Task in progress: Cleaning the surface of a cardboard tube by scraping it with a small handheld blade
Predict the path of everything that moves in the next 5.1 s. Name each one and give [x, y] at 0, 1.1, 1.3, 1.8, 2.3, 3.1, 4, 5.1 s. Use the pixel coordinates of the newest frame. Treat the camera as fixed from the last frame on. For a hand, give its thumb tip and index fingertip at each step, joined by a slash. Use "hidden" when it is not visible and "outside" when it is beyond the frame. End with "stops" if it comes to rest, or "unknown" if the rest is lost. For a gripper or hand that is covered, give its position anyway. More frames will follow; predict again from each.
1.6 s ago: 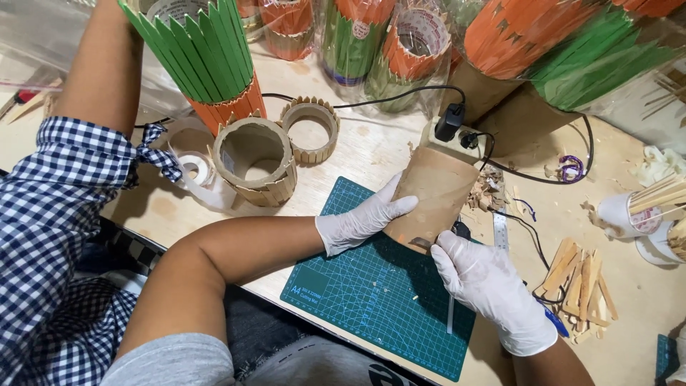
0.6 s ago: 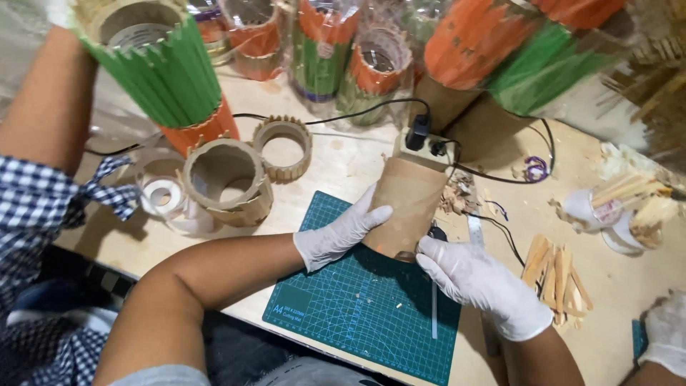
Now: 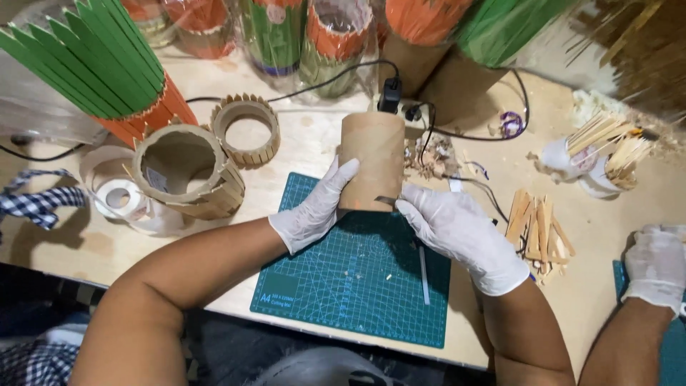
small cutter blade: [388, 200] [385, 211] [383, 217] [388, 202] [383, 208] [378, 213] [377, 210] [374, 224]
left hand: [362, 158]/[358, 137] [364, 158]/[357, 139] [364, 156]/[358, 138] [368, 167]/[358, 139] [373, 182]/[356, 135] [371, 177]/[352, 131] stops
right hand: [396, 206]/[385, 196] [396, 215]/[407, 224] [394, 219]/[408, 231] [400, 206]/[413, 216] [393, 210]/[409, 223] [389, 214]/[407, 224] [385, 215]/[403, 229] [384, 222]/[403, 235]

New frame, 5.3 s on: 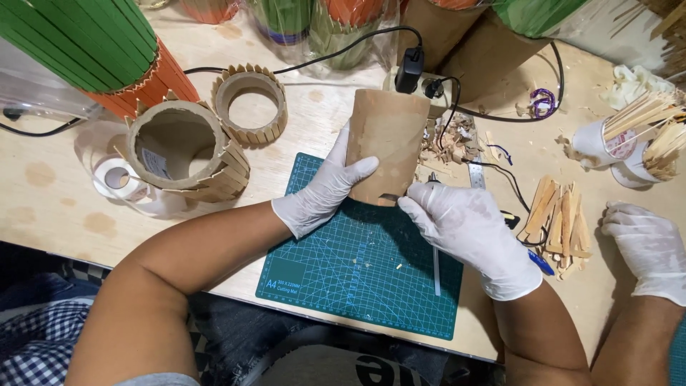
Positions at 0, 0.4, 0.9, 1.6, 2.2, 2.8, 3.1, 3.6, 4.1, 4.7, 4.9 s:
small cutter blade: [392, 197] [393, 199] [389, 202] [406, 184] [396, 196] [397, 194] [395, 195] [395, 196] [395, 190] [396, 193] [393, 200]
left hand: [386, 157]/[369, 107] [387, 159]/[370, 108] [384, 156]/[368, 108] [390, 166]/[371, 106] [372, 165]/[349, 100] [373, 163]/[348, 100] [371, 156]/[350, 97] [372, 158]/[350, 99] [377, 159]/[352, 100] [384, 171]/[348, 103] [378, 160]/[345, 101]
right hand: [402, 200]/[417, 215] [405, 201]/[420, 216] [402, 203]/[418, 218] [414, 186]/[423, 193] [411, 202]/[406, 195] [412, 199]/[406, 194] [409, 199]/[415, 206] [410, 201]/[411, 204] [409, 193]/[419, 206] [409, 199]/[423, 206] [407, 204]/[425, 212]

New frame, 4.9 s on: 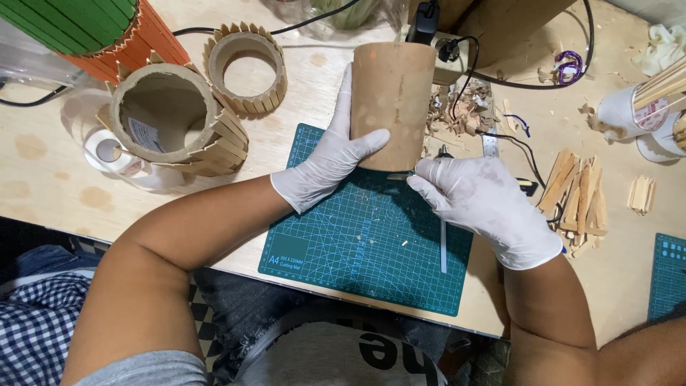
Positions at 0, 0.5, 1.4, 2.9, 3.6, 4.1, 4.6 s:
plain brown cardboard tube: [392, 106] [396, 112] [398, 116] [399, 115] [399, 120] [395, 125] [396, 125]
small cutter blade: [401, 176] [403, 176] [396, 182] [408, 173] [413, 159] [400, 174] [398, 176]
left hand: [386, 132]/[350, 66] [389, 138]/[355, 67] [400, 147]/[360, 64] [396, 145]/[355, 73] [390, 141]/[359, 68] [381, 138]/[363, 72] [383, 141]/[362, 72]
right hand: [416, 181]/[434, 188] [418, 177]/[433, 185] [412, 182]/[427, 198] [423, 174]/[436, 192] [418, 160]/[431, 180] [416, 177]/[435, 187] [411, 181]/[431, 186]

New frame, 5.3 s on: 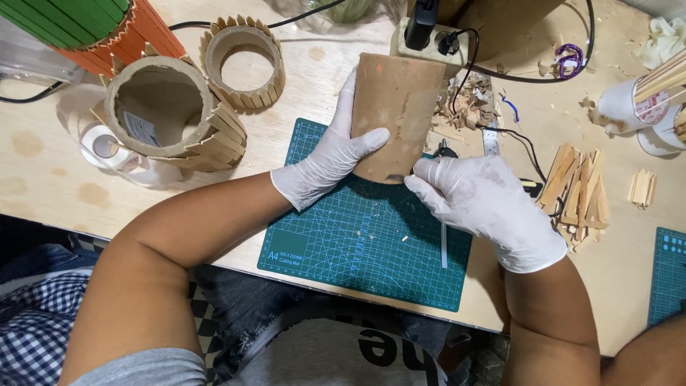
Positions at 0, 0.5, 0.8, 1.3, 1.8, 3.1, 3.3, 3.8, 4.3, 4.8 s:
plain brown cardboard tube: [396, 118] [394, 117] [396, 120] [396, 118] [392, 117] outside outside outside outside outside
small cutter blade: [399, 177] [399, 179] [402, 177] [397, 173] [396, 187] [510, 129] [511, 123] [490, 146] [509, 176] [514, 173]
left hand: [383, 133]/[362, 66] [382, 132]/[361, 66] [382, 136]/[363, 65] [383, 134]/[360, 66] [379, 129]/[359, 65] outside outside [518, 25]/outside [507, 43]/outside [509, 28]/outside
right hand: [413, 181]/[425, 183] [413, 181]/[434, 188] [417, 180]/[429, 181] [411, 178]/[432, 186] [410, 187]/[424, 189] [518, 156]/[577, 64] [520, 139]/[586, 61] [506, 177]/[526, 98] [527, 200]/[532, 111] [519, 184]/[580, 103]

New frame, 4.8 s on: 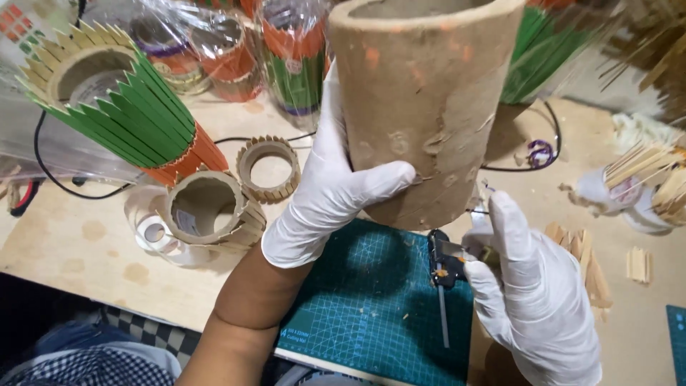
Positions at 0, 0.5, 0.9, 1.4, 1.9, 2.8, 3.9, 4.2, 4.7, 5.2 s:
plain brown cardboard tube: [420, 107] [433, 119] [424, 108] [427, 107] [427, 111] [411, 110] [439, 123] [453, 143] [468, 157] [464, 161]
small cutter blade: [463, 252] [439, 246] [443, 235] [451, 227] [450, 228] [424, 224] [512, 187] [507, 218] [475, 206] [538, 185]
left hand: [409, 170]/[357, 48] [414, 180]/[360, 42] [407, 166]/[355, 25] [411, 162]/[364, 21] [415, 161]/[381, 24] [402, 163]/[350, 27] [415, 169]/[381, 29] [436, 192]/[404, 42] [450, 215]/[428, 54] [437, 215]/[425, 59]
right hand: [472, 261]/[498, 201] [450, 254]/[477, 203] [454, 243]/[470, 192] [470, 237]/[479, 186] [468, 231]/[477, 185] [439, 235]/[461, 182] [512, 203]/[515, 184] [510, 229]/[503, 189] [492, 215]/[498, 212] [540, 202]/[533, 200]

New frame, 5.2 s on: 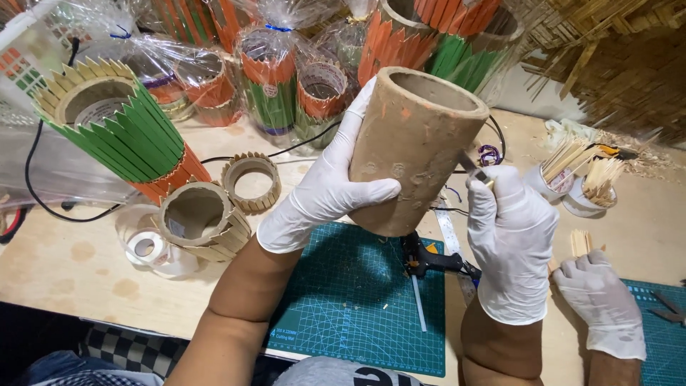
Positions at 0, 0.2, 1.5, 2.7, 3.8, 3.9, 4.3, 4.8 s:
plain brown cardboard tube: [412, 149] [410, 149] [414, 164] [418, 162] [405, 156] [405, 159] [406, 167] [404, 161]
small cutter blade: [474, 169] [437, 189] [454, 195] hidden [432, 197] [432, 199] [451, 189] [441, 191]
left hand: [393, 185]/[378, 80] [391, 183]/[376, 81] [398, 177]/[387, 92] [383, 180]/[387, 98] [384, 182]/[379, 84] [385, 183]/[382, 86] [377, 183]/[389, 96] [383, 179]/[388, 93]
right hand: [476, 181]/[473, 182] [446, 198]/[449, 199] [455, 198]/[455, 201] [458, 230]/[462, 174] [450, 216]/[455, 168] [452, 216]/[455, 170] [458, 213]/[461, 168] [453, 213]/[458, 164]

